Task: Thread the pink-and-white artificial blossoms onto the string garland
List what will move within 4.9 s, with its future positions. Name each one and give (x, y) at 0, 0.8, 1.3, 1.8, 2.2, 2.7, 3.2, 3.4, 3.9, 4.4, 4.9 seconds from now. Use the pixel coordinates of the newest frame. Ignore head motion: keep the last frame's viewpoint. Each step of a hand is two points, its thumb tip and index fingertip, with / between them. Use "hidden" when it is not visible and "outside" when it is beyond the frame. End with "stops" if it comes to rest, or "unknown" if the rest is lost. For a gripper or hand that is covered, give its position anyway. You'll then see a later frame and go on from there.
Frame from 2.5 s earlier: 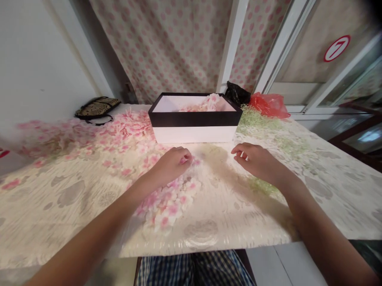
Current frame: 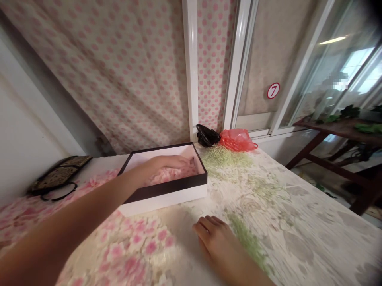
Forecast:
pink-and-white artificial blossom: hidden hidden hidden outside outside (184, 262) (183, 262) (185, 266) (192, 252) (189, 270) (184, 278)
left hand: (189, 155)/(190, 154) (167, 253)/(175, 241) (174, 251)/(174, 250) (174, 256)/(178, 257) outside (182, 260)/(177, 278) (184, 266)/(186, 278) (184, 268)/(186, 280) outside/(172, 285) outside (179, 273)/outside
right hand: (203, 236)/(195, 238) (233, 225)/(226, 218) (219, 218)/(217, 221) (225, 217)/(220, 218) (219, 213)/(211, 210) (196, 260)/(194, 258) (189, 271)/(191, 271) (189, 273)/(193, 275) (193, 252)/(193, 255) (188, 270)/(191, 265) outside

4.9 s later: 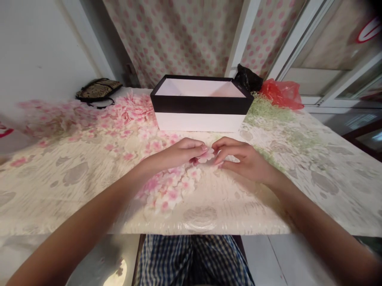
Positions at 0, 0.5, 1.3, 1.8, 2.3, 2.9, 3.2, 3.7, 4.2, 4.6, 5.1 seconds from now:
pink-and-white artificial blossom: (214, 157) (212, 158) (215, 152) (245, 132) (213, 151) (216, 150) (227, 140) (220, 157) (219, 164) (221, 170) (211, 148)
left hand: (212, 150)/(198, 161) (212, 148)/(210, 159) (215, 152)/(216, 155) (200, 131)/(208, 142) (202, 135)/(208, 145) (207, 140)/(206, 143) (202, 134)/(199, 139) (213, 155)/(214, 158) (215, 163)/(216, 167) (218, 171)/(215, 178) (206, 150)/(208, 154)
right hand: (216, 166)/(215, 168) (221, 159)/(212, 162) (221, 158)/(223, 160) (240, 131)/(240, 131) (217, 153)/(208, 152) (218, 151)/(213, 150) (225, 141)/(225, 138) (220, 157)/(221, 155) (220, 164)/(218, 166) (218, 172)/(220, 171) (221, 170)/(225, 174)

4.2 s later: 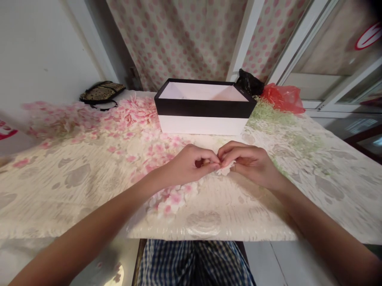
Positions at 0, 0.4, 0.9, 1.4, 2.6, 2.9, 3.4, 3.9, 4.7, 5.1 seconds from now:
pink-and-white artificial blossom: (225, 168) (227, 173) (216, 151) (217, 172) stops
pink-and-white artificial blossom: hidden hidden hidden (198, 175) (218, 159) (218, 156) (223, 159) (226, 153) (215, 162) (216, 159)
left hand: (220, 166)/(220, 170) (223, 174)/(219, 181) (209, 153)/(212, 157) (197, 179)/(198, 178) (219, 161)/(218, 160) (219, 160)/(218, 158) (219, 165)/(223, 165) (189, 151)/(191, 146) (214, 159)/(219, 148) (216, 159)/(220, 141)
right hand: (225, 167)/(223, 169) (223, 175)/(225, 174) (225, 173)/(228, 178) (241, 156)/(234, 157) (219, 162)/(224, 160) (219, 164)/(224, 162) (219, 164)/(223, 157) (224, 152)/(228, 153) (218, 167)/(221, 166) (219, 163)/(219, 165)

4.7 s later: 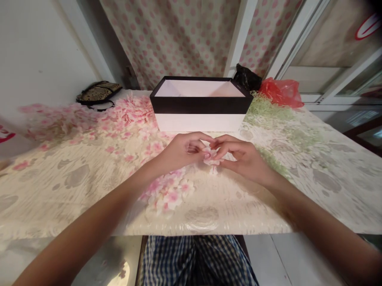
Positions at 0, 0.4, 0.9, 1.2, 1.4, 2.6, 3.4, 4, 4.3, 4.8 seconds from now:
pink-and-white artificial blossom: (214, 170) (214, 170) (214, 170) (214, 170) (214, 169) (202, 186) (206, 191) (208, 170) (206, 171) (207, 173)
pink-and-white artificial blossom: (212, 159) (213, 156) (214, 158) (225, 146) (223, 149) (222, 172) (219, 176) (208, 162) (210, 165) (215, 165)
left hand: (210, 156)/(215, 145) (212, 156)/(215, 138) (215, 158)/(217, 140) (209, 155)/(214, 150) (210, 161)/(213, 165) (217, 172)/(215, 176) (217, 176)/(211, 181) (207, 161)/(212, 157) (197, 164)/(213, 163) (185, 152)/(191, 153)
right hand: (215, 163)/(217, 163) (216, 160)/(216, 162) (215, 160)/(220, 162) (223, 147)/(223, 147) (224, 147)/(223, 149) (222, 176)/(223, 178) (217, 178)/(221, 176) (233, 148)/(232, 148) (241, 166)/(242, 165) (251, 169)/(249, 172)

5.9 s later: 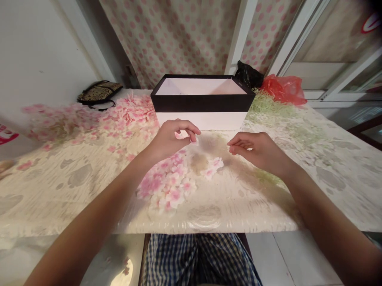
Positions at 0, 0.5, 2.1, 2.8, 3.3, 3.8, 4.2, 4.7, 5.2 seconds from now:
pink-and-white artificial blossom: (209, 172) (209, 172) (209, 172) (209, 172) (209, 172) (213, 166) (210, 158) (208, 148) (205, 166)
pink-and-white artificial blossom: (217, 163) (217, 163) (217, 163) (217, 163) (217, 163) (216, 160) (209, 141) (202, 162) hidden
pink-and-white artificial blossom: (196, 139) (215, 154) (220, 150) (214, 152) (228, 143) (229, 140) (236, 151) (235, 168) (236, 166)
left hand: (193, 139)/(200, 136) (214, 147)/(220, 133) unknown
right hand: (231, 149)/(229, 150) (217, 159)/(221, 157) (221, 149)/(221, 148) (221, 157)/(220, 159) (225, 147)/(222, 140) (228, 140)/(226, 138) (234, 153)/(234, 151) (234, 172)/(231, 172) (235, 168)/(232, 170)

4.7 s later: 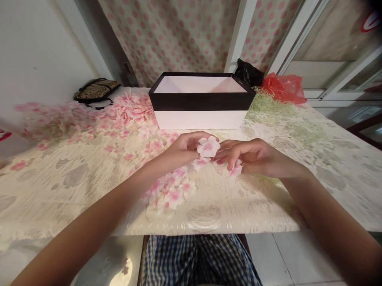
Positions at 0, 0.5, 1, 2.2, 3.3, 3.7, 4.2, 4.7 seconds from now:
pink-and-white artificial blossom: (208, 148) (204, 165) (196, 171) (205, 171) (202, 176) (207, 176) (236, 127) hidden
pink-and-white artificial blossom: (201, 162) hidden hidden hidden hidden hidden (239, 125) hidden
pink-and-white artificial blossom: (235, 168) (237, 166) (232, 162) (231, 161) (226, 166) (226, 168) (238, 127) hidden
left hand: (211, 157)/(217, 145) (211, 154)/(217, 151) (219, 160)/(220, 161) (226, 160)/(225, 159) (225, 163)/(225, 165) (224, 168)/(224, 171) (182, 114)/(191, 118) (188, 126)/(191, 129)
right hand: (235, 172)/(232, 172) (236, 168)/(233, 170) (230, 164)/(229, 167) (229, 161)/(232, 161) (230, 162)/(226, 169) (226, 166)/(225, 168) (241, 149)/(241, 135) (239, 136)/(235, 129)

